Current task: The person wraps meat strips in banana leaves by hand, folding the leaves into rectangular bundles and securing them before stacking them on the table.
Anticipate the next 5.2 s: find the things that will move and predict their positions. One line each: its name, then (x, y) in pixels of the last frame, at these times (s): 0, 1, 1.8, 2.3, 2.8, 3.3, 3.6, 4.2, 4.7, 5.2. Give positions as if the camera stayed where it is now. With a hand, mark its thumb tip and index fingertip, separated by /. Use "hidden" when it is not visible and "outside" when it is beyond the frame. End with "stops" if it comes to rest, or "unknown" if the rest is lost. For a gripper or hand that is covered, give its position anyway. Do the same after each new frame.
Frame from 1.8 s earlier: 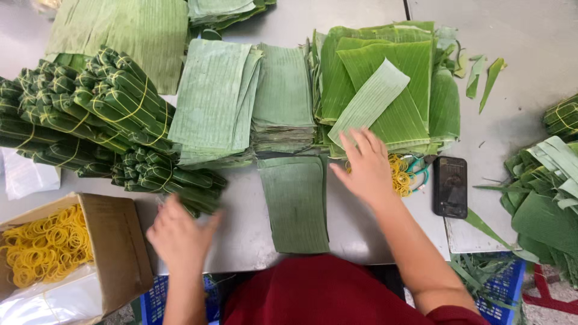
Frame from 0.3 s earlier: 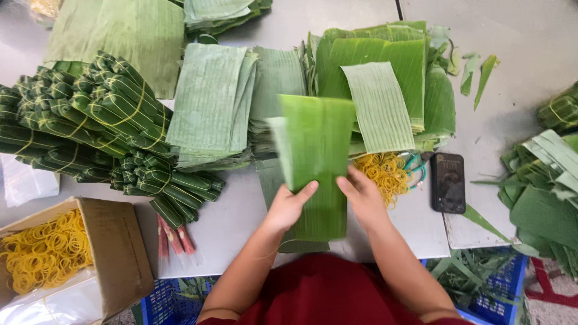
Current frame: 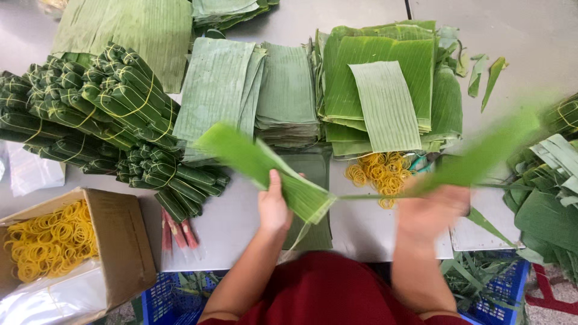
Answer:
bright green banana leaf piece: (266, 172) (228, 158) (312, 237) (286, 200) (292, 199) (295, 198) (292, 194) (294, 188) (294, 180) (290, 203)
pink meat strip in plastic: (166, 235) (166, 235) (166, 235) (163, 230) (196, 220) (294, 218) (296, 214) hidden hidden hidden
left hand: (278, 172)/(296, 172) (258, 179)/(254, 163) (315, 233)/(314, 228) (161, 228)/(150, 232) (205, 229)/(193, 211) (273, 212)/(286, 222) (285, 215)/(280, 219) (296, 208)/(297, 200) (295, 198)/(293, 190) (296, 247)/(297, 236)
right hand: (444, 184)/(445, 175) (449, 199)/(443, 171) (312, 217)/(322, 213) (296, 228)/(282, 217) (290, 232)/(286, 209) (314, 216)/(317, 222) (310, 214)/(315, 211) (307, 217)/(303, 204) (305, 204)/(300, 191) (306, 224)/(299, 209)

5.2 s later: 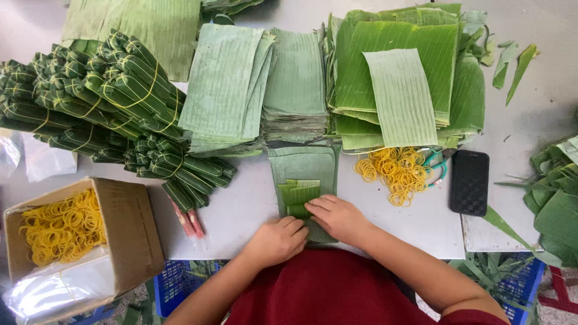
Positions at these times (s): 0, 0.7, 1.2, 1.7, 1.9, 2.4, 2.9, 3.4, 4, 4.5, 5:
dark green banana leaf wrapper: (304, 176) (305, 188) (301, 185) (298, 180) (296, 175) (308, 204) (288, 184) (300, 216) (320, 195) (327, 214) (319, 211)
left hand: (303, 243)/(304, 232) (305, 214)/(305, 204) (302, 194)/(301, 186) (298, 184)/(297, 173) (296, 180)/(294, 158) (309, 194)/(311, 176) (279, 170)/(284, 165) (314, 194)/(306, 166) (321, 202)/(320, 165) (315, 196)/(336, 189) (322, 202)/(329, 181)
right hand: (314, 221)/(308, 205) (313, 214)/(309, 198) (310, 202)/(309, 189) (308, 187)/(305, 174) (304, 181)/(303, 164) (321, 189)/(316, 163) (372, 181)/(363, 183) (302, 251)/(298, 218) (327, 202)/(326, 170) (324, 201)/(323, 192) (325, 201)/(325, 181)

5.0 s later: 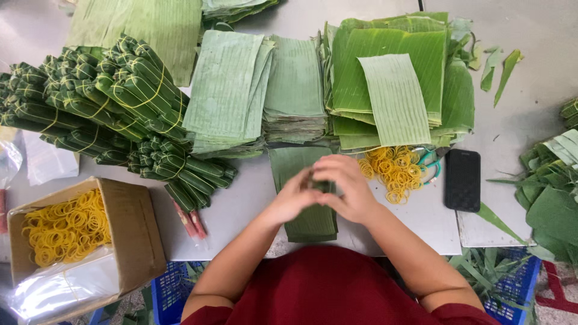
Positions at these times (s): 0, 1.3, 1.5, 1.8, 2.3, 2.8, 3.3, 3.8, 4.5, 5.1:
dark green banana leaf wrapper: (321, 185) (326, 187) (326, 187) (325, 188) (326, 203) (315, 180) (321, 192) (320, 194) (177, 185) (175, 194)
yellow rubber band: hidden hidden hidden (376, 162) (334, 177) (315, 179) (322, 196) (323, 198) (243, 196) (175, 194)
pale banana leaf piece: (396, 99) (396, 99) (396, 99) (396, 99) (396, 99) (396, 99) (396, 99) (396, 99) (404, 83) (311, 127)
left hand: (320, 193)/(326, 174) (326, 213)/(323, 163) (326, 212)/(321, 161) (325, 213)/(321, 162) (323, 226)/(324, 175) (311, 188)/(319, 166) (332, 203)/(312, 168) (324, 224)/(330, 167) (215, 179)/(190, 158) (314, 143)/(319, 139)
right hand: (322, 191)/(322, 172) (364, 154)/(366, 151) (366, 154)/(369, 152) (368, 162)/(371, 158) (341, 182)/(335, 184) (316, 205)/(319, 201) (333, 185)/(320, 167) (332, 188)/(323, 177) (381, 134)/(388, 113) (340, 188)/(335, 184)

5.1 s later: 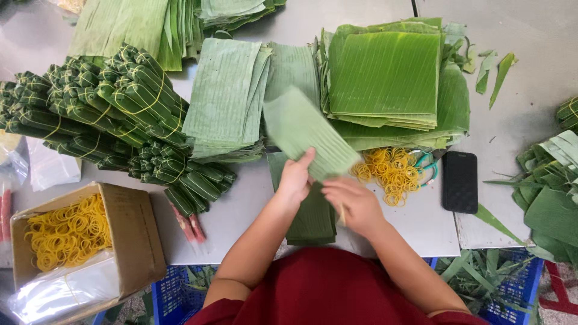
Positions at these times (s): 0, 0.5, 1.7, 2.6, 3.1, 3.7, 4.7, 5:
pale banana leaf piece: (309, 135) (309, 142) (302, 191) (303, 201) (298, 186) (302, 182) (303, 180) (302, 176)
pink meat strip in plastic: (184, 226) (184, 226) (184, 226) (184, 226) (174, 223) (289, 193) (305, 200) hidden
left hand: (313, 151)/(317, 147) (311, 169)/(316, 164) (290, 168)/(311, 164) (287, 211)/(282, 207) (175, 220)/(163, 226) (284, 193)/(290, 191) (302, 209)/(299, 200) (301, 192)/(300, 187)
right hand: (339, 194)/(333, 190) (393, 166)/(393, 147) (320, 203)/(301, 188) (309, 195)/(307, 186) (295, 219)/(286, 210) (312, 202)/(309, 203) (315, 210)/(310, 198) (310, 202)/(309, 192)

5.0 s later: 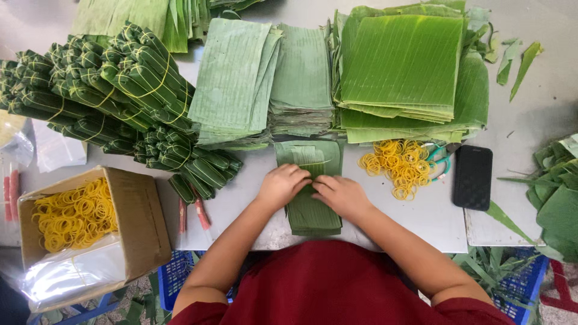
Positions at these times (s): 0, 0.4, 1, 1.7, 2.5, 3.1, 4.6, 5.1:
pale banana leaf piece: (310, 168) (310, 166) (307, 180) (310, 178) (306, 174) hidden hidden hidden
dark green banana leaf wrapper: (312, 200) (312, 200) (312, 200) (313, 195) (309, 185) (308, 166) (323, 195) (324, 222)
left hand: (308, 184)/(307, 179) (307, 185)/(305, 176) (294, 227)/(305, 215) (304, 212)/(309, 204) (307, 197)/(306, 185) (308, 174)/(306, 165) (322, 225)/(320, 171) (313, 222)/(334, 190)
right hand: (317, 195)/(316, 184) (317, 184)/(318, 174) (316, 196)/(313, 184) (323, 223)/(315, 189) (317, 196)/(317, 184) (315, 175)/(315, 163) (328, 216)/(320, 186) (314, 226)/(312, 213)

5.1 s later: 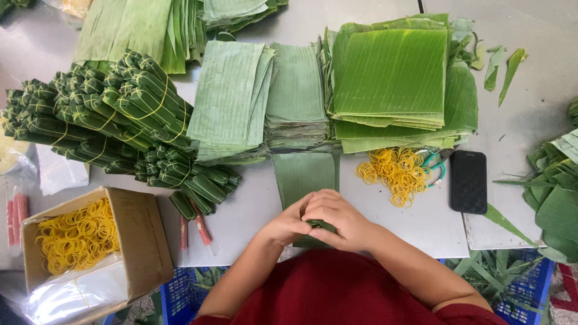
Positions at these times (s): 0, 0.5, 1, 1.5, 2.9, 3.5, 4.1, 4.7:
dark green banana leaf wrapper: (320, 227) (320, 225) (328, 218) (333, 219) (307, 187) (284, 175) (320, 193) (263, 214)
yellow rubber band: hidden hidden hidden hidden (310, 190) (314, 198) (318, 195) (263, 214)
left hand: (310, 227)/(329, 195) (307, 220)/(334, 221) (327, 239)/(323, 189) (335, 239)/(330, 188) (316, 215)/(299, 167) (301, 196)/(287, 161) (329, 220)/(315, 171) (272, 242)/(258, 188)
right hand: (310, 231)/(309, 219) (310, 229)/(312, 217) (331, 194)/(324, 194) (336, 198)/(333, 196) (327, 211)/(323, 214) (350, 229)/(340, 230) (326, 216)/(316, 196) (325, 189)/(321, 183)

